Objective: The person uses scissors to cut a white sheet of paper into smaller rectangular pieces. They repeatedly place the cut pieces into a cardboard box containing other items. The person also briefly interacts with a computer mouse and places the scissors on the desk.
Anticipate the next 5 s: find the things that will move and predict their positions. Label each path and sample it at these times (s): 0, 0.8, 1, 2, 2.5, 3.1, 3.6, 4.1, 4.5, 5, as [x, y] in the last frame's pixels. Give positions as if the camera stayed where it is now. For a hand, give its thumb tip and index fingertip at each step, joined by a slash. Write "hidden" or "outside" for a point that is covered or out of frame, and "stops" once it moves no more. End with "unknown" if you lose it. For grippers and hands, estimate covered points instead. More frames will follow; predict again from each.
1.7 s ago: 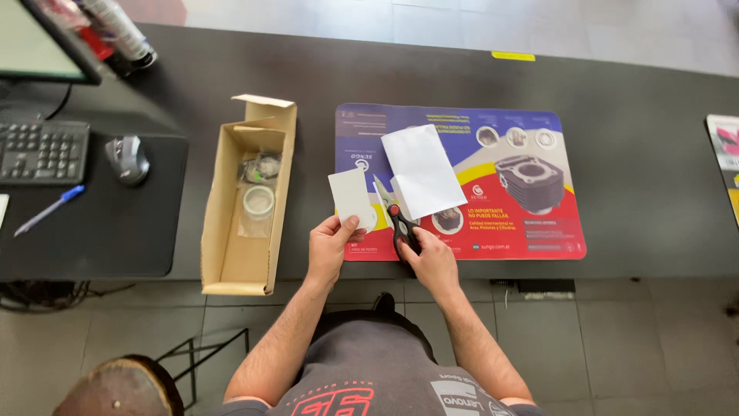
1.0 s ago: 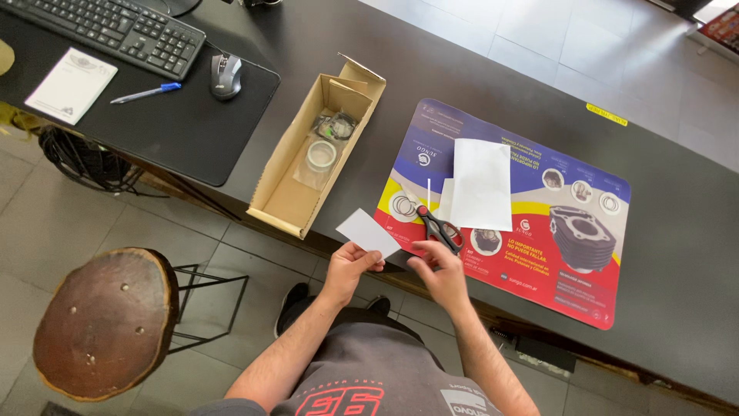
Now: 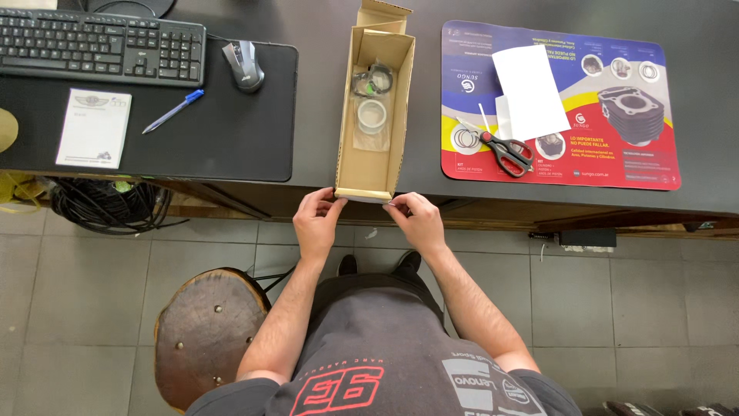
small white paper rectangle: [364, 199] [385, 162] [384, 160] [381, 160] [378, 161] [367, 179] [362, 195] [368, 226] [380, 220] [428, 198]
left hand: [345, 200]/[330, 190] [360, 167]/[352, 158] [360, 163]/[351, 155] [356, 163]/[348, 155] [352, 163]/[343, 155] [344, 178]/[337, 170] [339, 197]/[335, 189] [390, 252]/[390, 235] [407, 230]/[403, 229] [458, 203]/[447, 207]
right hand: [390, 205]/[392, 204] [411, 162]/[419, 160] [410, 159]/[420, 157] [413, 158]/[416, 159] [410, 159]/[412, 165] [397, 180]/[399, 182] [390, 198]/[389, 197] [398, 222]/[398, 228] [408, 224]/[408, 230] [457, 202]/[456, 206]

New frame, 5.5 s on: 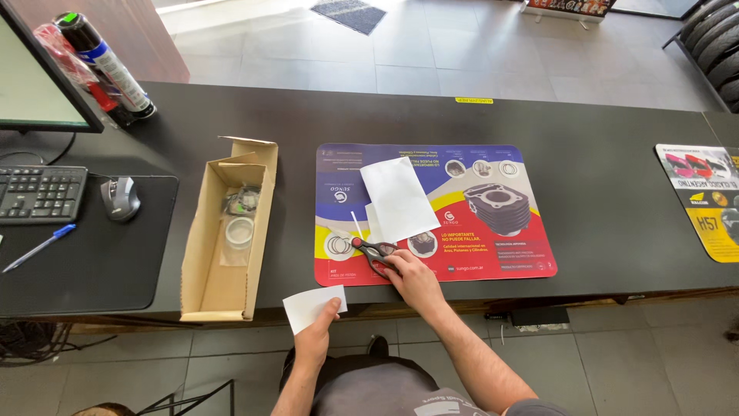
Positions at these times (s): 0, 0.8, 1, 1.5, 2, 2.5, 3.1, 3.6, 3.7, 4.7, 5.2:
red and black scissors: [369, 251] [374, 262] [375, 278] [359, 284] [359, 284] [358, 284] [360, 283] stops
small white paper rectangle: [314, 307] [307, 244] [316, 235] [320, 237] [318, 236] [320, 236] [324, 238] [323, 236] [324, 236] [328, 238] [329, 239]
left hand: [336, 300]/[333, 298] [338, 236]/[327, 249] [350, 232]/[340, 243] [347, 237]/[340, 247] [347, 234]/[340, 247] [347, 234]/[343, 247] [352, 236]/[347, 247] [354, 232]/[348, 244] [353, 233]/[348, 244] [353, 238]/[348, 243] [354, 239]/[348, 243]
right hand: [385, 270]/[386, 261] [379, 289]/[381, 278] [364, 303]/[363, 288] [348, 316]/[350, 302] [346, 315]/[349, 303] [347, 319]/[349, 304] [350, 316]/[350, 302] [348, 316]/[350, 304] [347, 315]/[350, 304] [350, 308]/[353, 302] [353, 305]/[353, 303]

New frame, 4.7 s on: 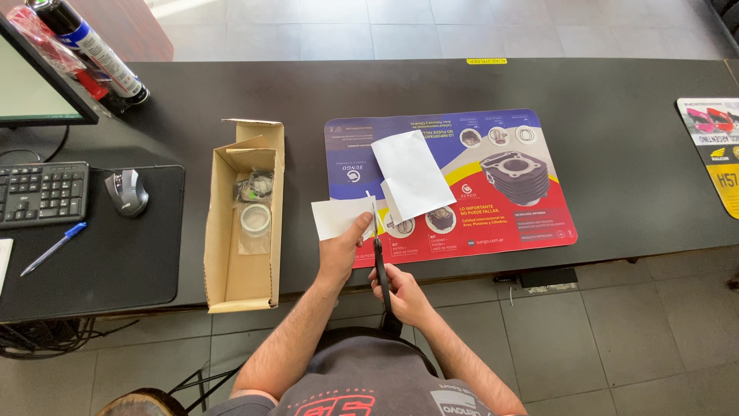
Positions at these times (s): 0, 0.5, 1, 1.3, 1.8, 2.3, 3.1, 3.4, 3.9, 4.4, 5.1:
red and black scissors: [380, 259] [380, 258] [379, 255] [378, 245] [392, 227] stops
small white paper rectangle: [343, 218] [344, 219] [346, 220] [347, 218] [338, 239] [346, 285] [250, 321] [240, 306] [232, 291] [228, 288] [249, 307]
left hand: [369, 217]/[364, 222] [370, 218]/[364, 223] [374, 218]/[365, 226] [372, 215]/[363, 225] [361, 236]/[353, 251] [371, 277]/[365, 291] [248, 322]/[242, 321] [233, 307]/[216, 301] [230, 289]/[216, 278] [226, 285]/[211, 275] [234, 303]/[229, 294]
right hand: [369, 286]/[371, 280] [372, 283]/[371, 281] [372, 281]/[372, 279] [374, 269]/[372, 274] [404, 251]/[411, 236] [389, 261]/[387, 246] [283, 313]/[288, 309] [275, 302]/[284, 300] [276, 278]/[285, 281] [272, 276]/[279, 280] [294, 295]/[293, 296]

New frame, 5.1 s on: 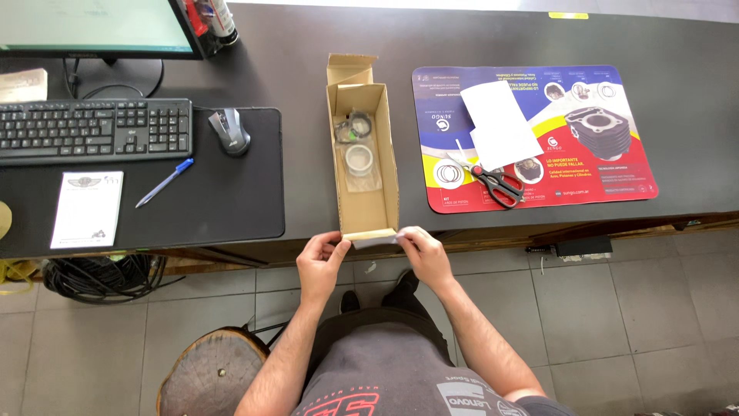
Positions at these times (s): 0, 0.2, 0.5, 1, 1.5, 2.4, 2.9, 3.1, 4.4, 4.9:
open cardboard box with bagged parts: [363, 159] [363, 159] [363, 159] [363, 158] [360, 165] [367, 168] [368, 170] [370, 176] [400, 199] [402, 198]
small white paper rectangle: [373, 240] [414, 220] [447, 154] [493, 120] stops
left hand: [347, 241]/[339, 233] [340, 237]/[334, 233] [333, 215]/[324, 212] [346, 203]/[338, 205] [339, 225]/[343, 231] [339, 221]/[341, 232] [348, 212]/[355, 220] [355, 223]/[342, 219] [328, 169]/[329, 165] [339, 158]/[340, 163]
right hand: [399, 236]/[398, 238] [434, 219]/[431, 220] [463, 160]/[462, 159] [407, 83]/[402, 69] [373, 46]/[352, 49] [384, 101]/[357, 81] [362, 102]/[349, 95] [357, 107]/[345, 103] [338, 134]/[322, 112] [348, 133]/[340, 122]

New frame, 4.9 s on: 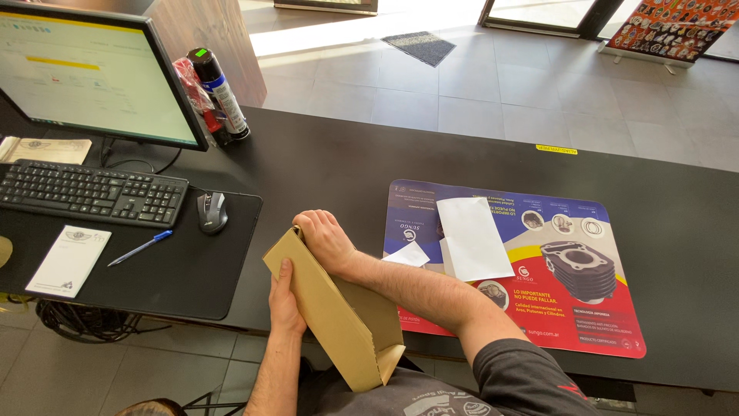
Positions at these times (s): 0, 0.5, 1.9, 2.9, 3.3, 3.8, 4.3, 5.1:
open cardboard box with bagged parts: [336, 306] [341, 309] [346, 312] [351, 313] stops
left hand: [284, 256]/[290, 259] [292, 255]/[305, 260] [306, 265]/[305, 261] [311, 258]/[307, 244] [309, 255]/[313, 251] [312, 254]/[312, 254] stops
right hand: [304, 232]/[297, 222] [309, 237]/[301, 225] [317, 242]/[311, 238] [333, 246]/[303, 243] [335, 241]/[313, 234] [337, 239]/[317, 229] [334, 240]/[317, 231] [330, 239]/[317, 230]

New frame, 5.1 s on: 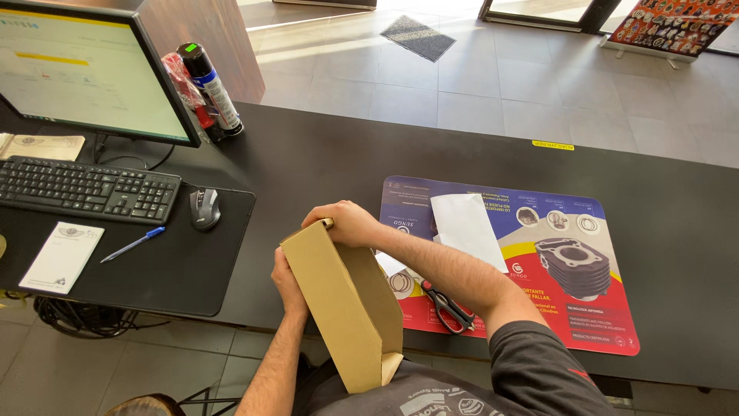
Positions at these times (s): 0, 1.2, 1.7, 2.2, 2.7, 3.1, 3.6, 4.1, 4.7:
red and black scissors: [440, 300] [440, 300] [440, 300] [440, 300] [440, 300] [440, 300] [419, 286] [426, 283] [371, 309]
open cardboard box with bagged parts: [343, 306] [341, 296] [328, 286] [307, 281] [304, 278] [302, 273] stops
left hand: [297, 255]/[299, 256] [298, 262]/[299, 254] [280, 351]/[294, 344] [298, 351]/[296, 339] [294, 348]/[295, 342] [287, 343]/[294, 344] [307, 335]/[298, 365] [361, 328]/[357, 339] [380, 368]/[387, 331]
right hand: [318, 237]/[305, 228] [324, 224]/[318, 211] [324, 218]/[327, 211] [306, 216]/[311, 203] [303, 213]/[309, 204] [321, 209]/[327, 189] [417, 296]/[417, 274] [420, 282]/[415, 267] [384, 296]/[386, 277]

